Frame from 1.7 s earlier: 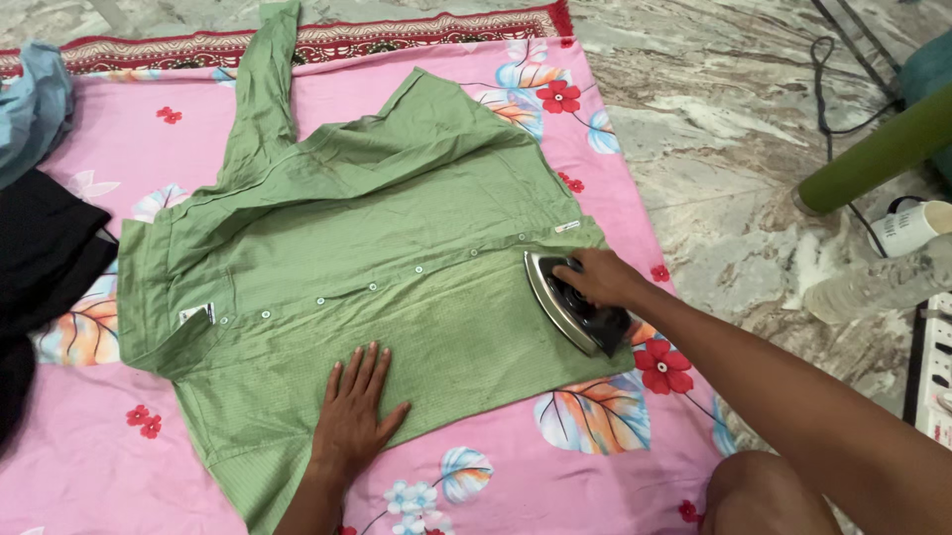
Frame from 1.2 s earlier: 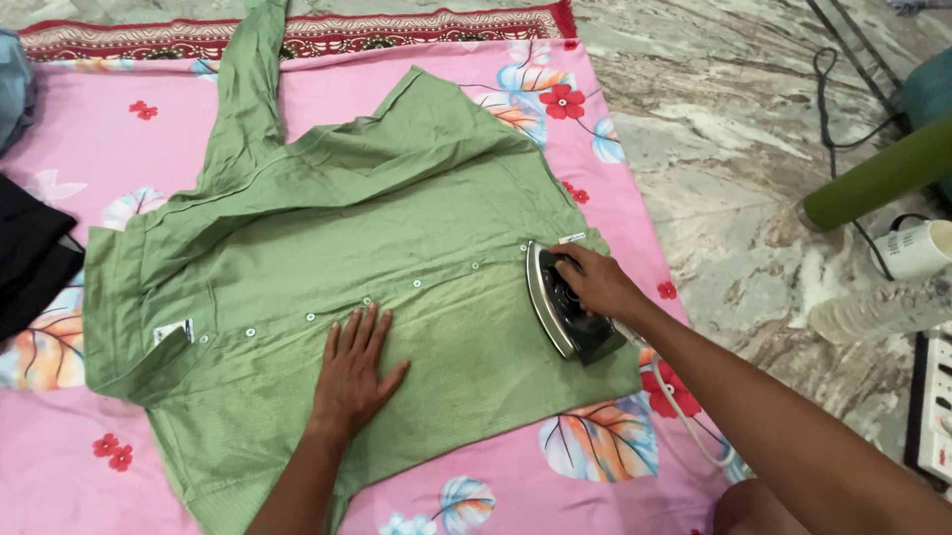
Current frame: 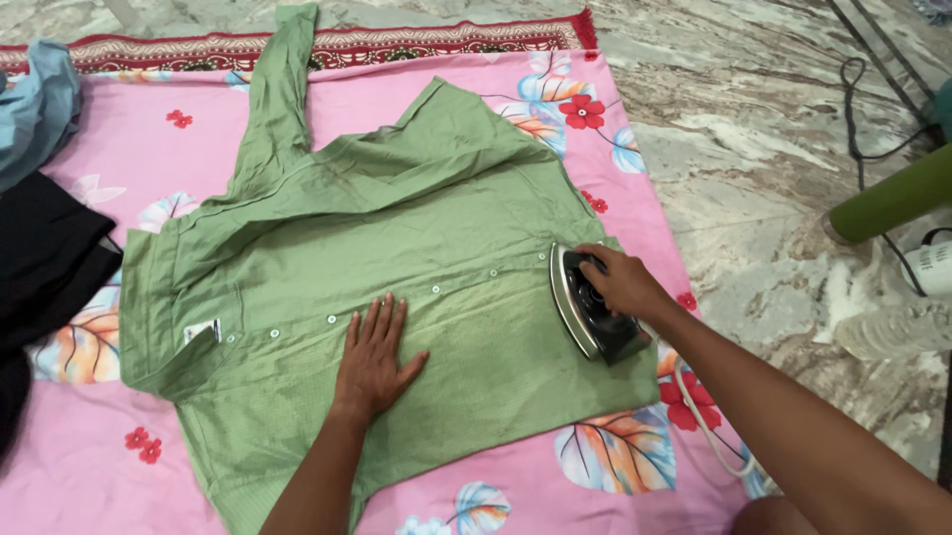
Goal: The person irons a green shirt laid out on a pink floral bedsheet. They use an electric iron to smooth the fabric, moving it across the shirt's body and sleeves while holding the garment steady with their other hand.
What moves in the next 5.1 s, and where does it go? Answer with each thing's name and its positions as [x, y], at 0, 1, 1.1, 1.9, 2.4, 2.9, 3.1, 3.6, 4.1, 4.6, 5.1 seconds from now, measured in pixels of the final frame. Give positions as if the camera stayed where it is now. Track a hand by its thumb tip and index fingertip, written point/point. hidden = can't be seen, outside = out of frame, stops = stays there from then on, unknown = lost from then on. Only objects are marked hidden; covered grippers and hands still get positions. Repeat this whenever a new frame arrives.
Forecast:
black and silver electric iron: [592, 306] [496, 414] [510, 426] [453, 450] [402, 439] [353, 435] [329, 439] [262, 459] [231, 472] [246, 466] [284, 462]
left hand: [425, 352]/[400, 299] [373, 521]/[386, 494] [370, 523]/[379, 501] [261, 516]/outside [237, 480]/[235, 489] [209, 487]/[213, 497] [196, 493]/[208, 505] [187, 503]/[205, 516] [190, 511]/[198, 524] [193, 508]/[199, 529] [180, 513]/[192, 531]
right hand: [581, 268]/[578, 253] [476, 426]/[466, 395] [494, 436]/[480, 407] [415, 448]/[418, 416] [362, 437]/[371, 410] [311, 442]/[318, 410] [285, 448]/[291, 414] [210, 478]/[221, 444] [166, 494]/[191, 455] [183, 481]/[202, 439] [233, 471]/[241, 436]

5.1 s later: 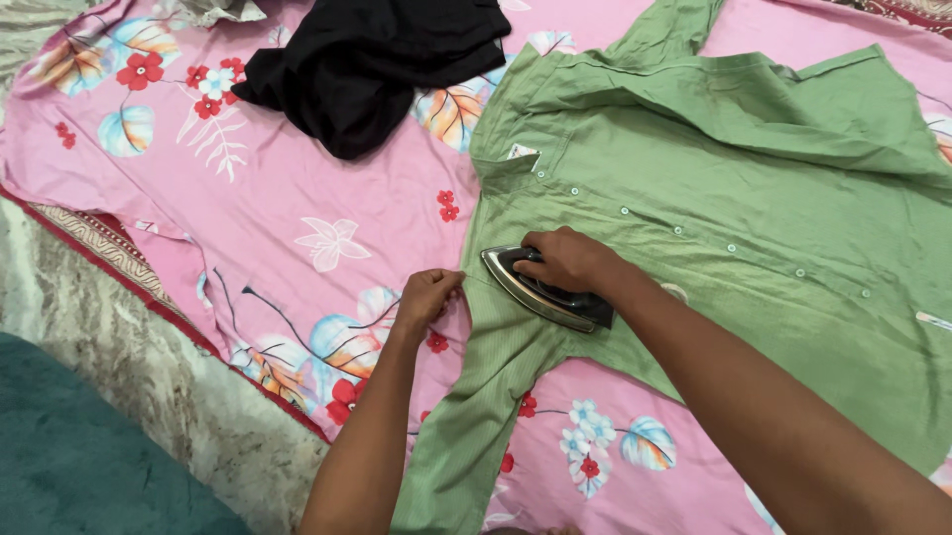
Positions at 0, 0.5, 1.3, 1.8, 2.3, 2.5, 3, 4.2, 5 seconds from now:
black and silver electric iron: [546, 288] [512, 271] [578, 308] [634, 345] [640, 353] [616, 334] [654, 365] [520, 272] [625, 301]
left hand: [460, 273]/[458, 289] [461, 271]/[458, 289] [459, 276]/[453, 292] [545, 359]/[551, 356] [545, 358]/[549, 356] [545, 358]/[549, 356] [528, 319]/[506, 262] [460, 266]/[455, 284] [459, 270]/[453, 288]
right hand: [518, 267]/[529, 251] [482, 252]/[497, 239] [548, 281]/[563, 277] [607, 316]/[616, 298] [612, 324]/[626, 313] [587, 304]/[603, 295] [632, 350]/[632, 321] [496, 257]/[501, 241] [600, 283]/[602, 259]

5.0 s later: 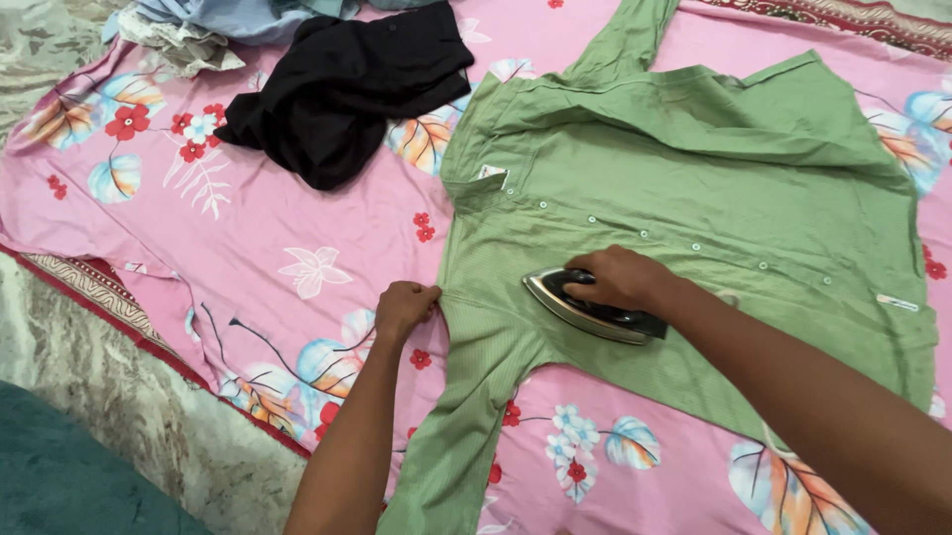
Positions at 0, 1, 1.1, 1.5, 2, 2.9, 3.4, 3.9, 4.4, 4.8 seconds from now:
black and silver electric iron: [593, 306] [429, 286] [454, 257] [480, 264] [489, 237] [489, 235] [488, 243] [499, 255] [529, 269] [552, 318]
left hand: [436, 290]/[431, 308] [497, 175]/[495, 154] [514, 188]/[524, 160] [513, 191]/[515, 181] [495, 183]/[498, 174] [438, 277]/[430, 278] [435, 279]/[418, 275] [437, 282]/[420, 278] [440, 279]/[425, 276] [490, 266]/[490, 236]
right hand: [568, 291]/[569, 268] [443, 238]/[456, 223] [431, 235]/[446, 222] [437, 246]/[436, 233] [473, 201]/[502, 190] [495, 186]/[512, 176] [494, 192]/[507, 178] [495, 207]/[509, 192] [510, 228]/[509, 207] [547, 284]/[546, 259]

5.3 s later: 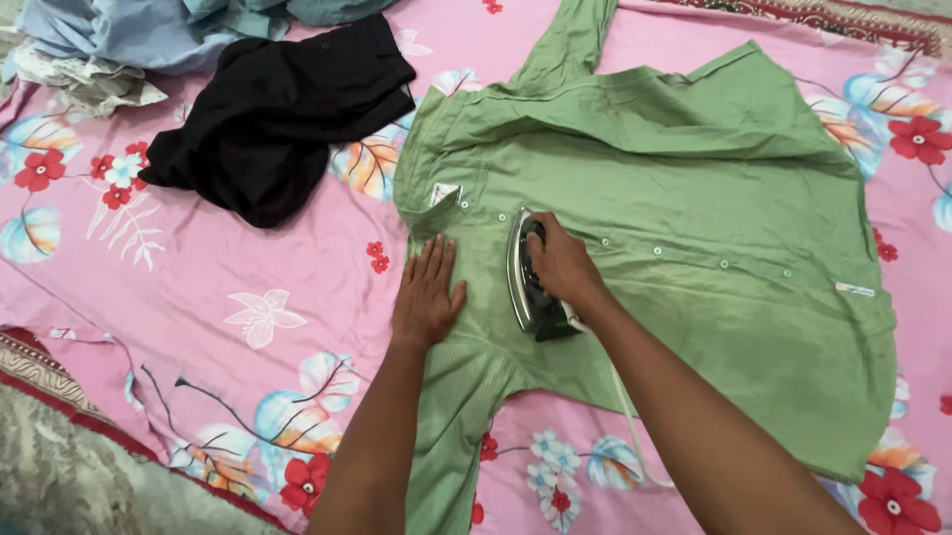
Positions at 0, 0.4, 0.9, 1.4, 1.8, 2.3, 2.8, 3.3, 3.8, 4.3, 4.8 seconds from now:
black and silver electric iron: [537, 278] [531, 277] [527, 265] [535, 287] [593, 345] [594, 341] [562, 302] [629, 363] [582, 299] [580, 281] [590, 297]
left hand: [463, 282]/[450, 239] [463, 284]/[446, 242] [468, 280]/[455, 235] [469, 279]/[459, 236] [476, 293]/[469, 252] [478, 304]/[470, 260] [480, 303]/[453, 255] [479, 307]/[450, 258] [479, 304]/[450, 256] [510, 276]/[502, 228] [506, 273]/[497, 223]
right hand: [530, 231]/[533, 217] [526, 233]/[529, 220] [521, 219]/[524, 207] [517, 259]/[515, 236] [586, 337]/[562, 303] [591, 333]/[570, 297] [550, 285]/[549, 254] [618, 348]/[617, 312] [581, 258]/[577, 238] [584, 233]/[580, 219] [586, 258]/[580, 243]

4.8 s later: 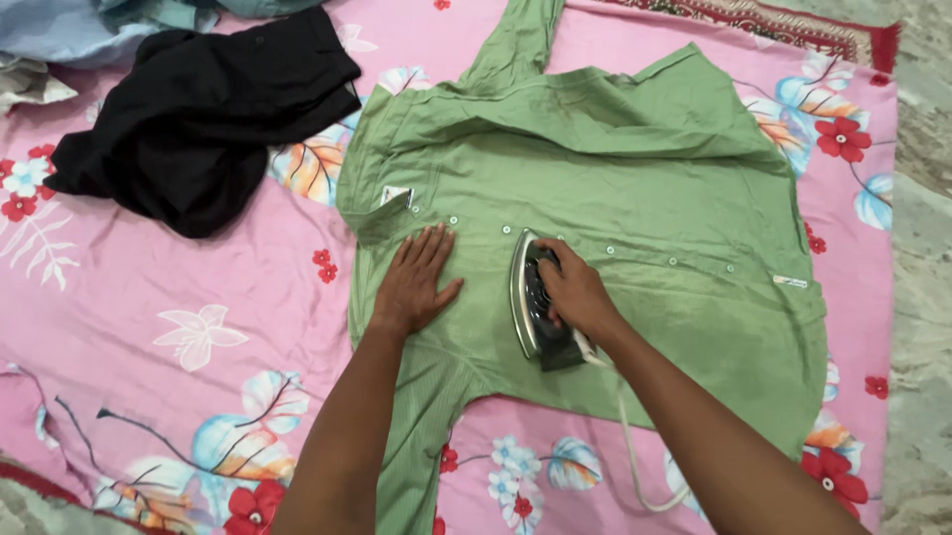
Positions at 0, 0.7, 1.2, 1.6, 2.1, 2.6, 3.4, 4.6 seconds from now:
black and silver electric iron: [544, 303] [501, 301] [483, 257] [484, 256] [482, 258] [512, 309] [425, 278] [400, 301]
left hand: [459, 280]/[449, 229] [437, 265]/[425, 223] [424, 220]/[433, 185] [407, 192]/[407, 189] [434, 292]/[429, 255] [350, 272]/[327, 255] [342, 253]/[342, 259] [357, 343]/[358, 367]
right hand: [540, 265]/[534, 249] [488, 275]/[482, 254] [475, 216]/[474, 198] [478, 214]/[477, 198] [475, 217]/[476, 200] [498, 294]/[501, 253] [410, 268]/[395, 239] [384, 292]/[366, 260]

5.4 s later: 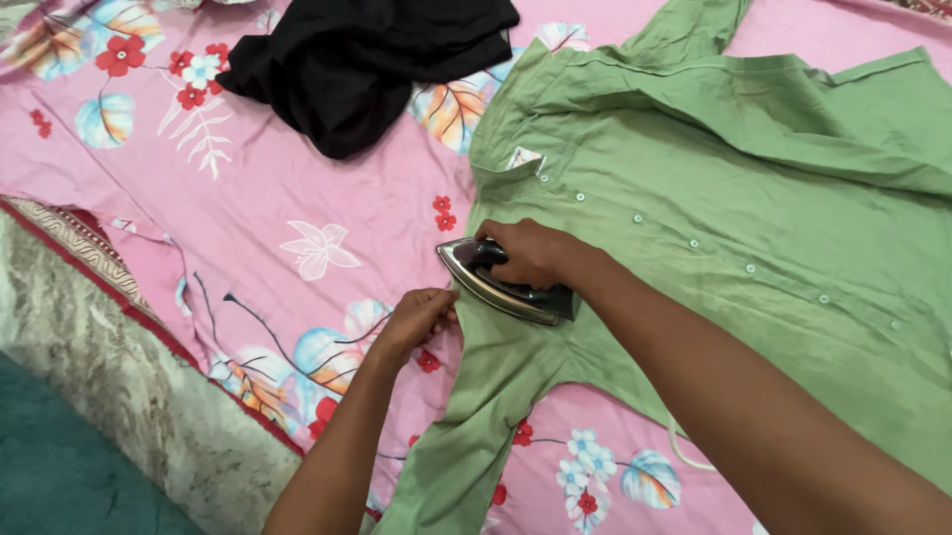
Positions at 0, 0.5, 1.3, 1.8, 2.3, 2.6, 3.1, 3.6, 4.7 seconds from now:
black and silver electric iron: [506, 279] [533, 300] [617, 359] [630, 380] [581, 318] [544, 299] [622, 333] [666, 327] [525, 236]
left hand: [453, 293]/[450, 316] [461, 318]/[445, 345] [529, 387]/[536, 383] [528, 353]/[516, 337] [489, 340]/[478, 333] [486, 334]/[475, 336] [494, 318]/[469, 320] [491, 240]/[471, 241] [527, 163]/[536, 156]
right hand: [495, 274]/[482, 239] [524, 292]/[510, 257] [614, 349]/[602, 306] [626, 373]/[614, 326] [578, 311]/[554, 274] [535, 292]/[518, 257] [620, 324]/[604, 283] [665, 274]/[665, 244] [504, 199]/[531, 185]

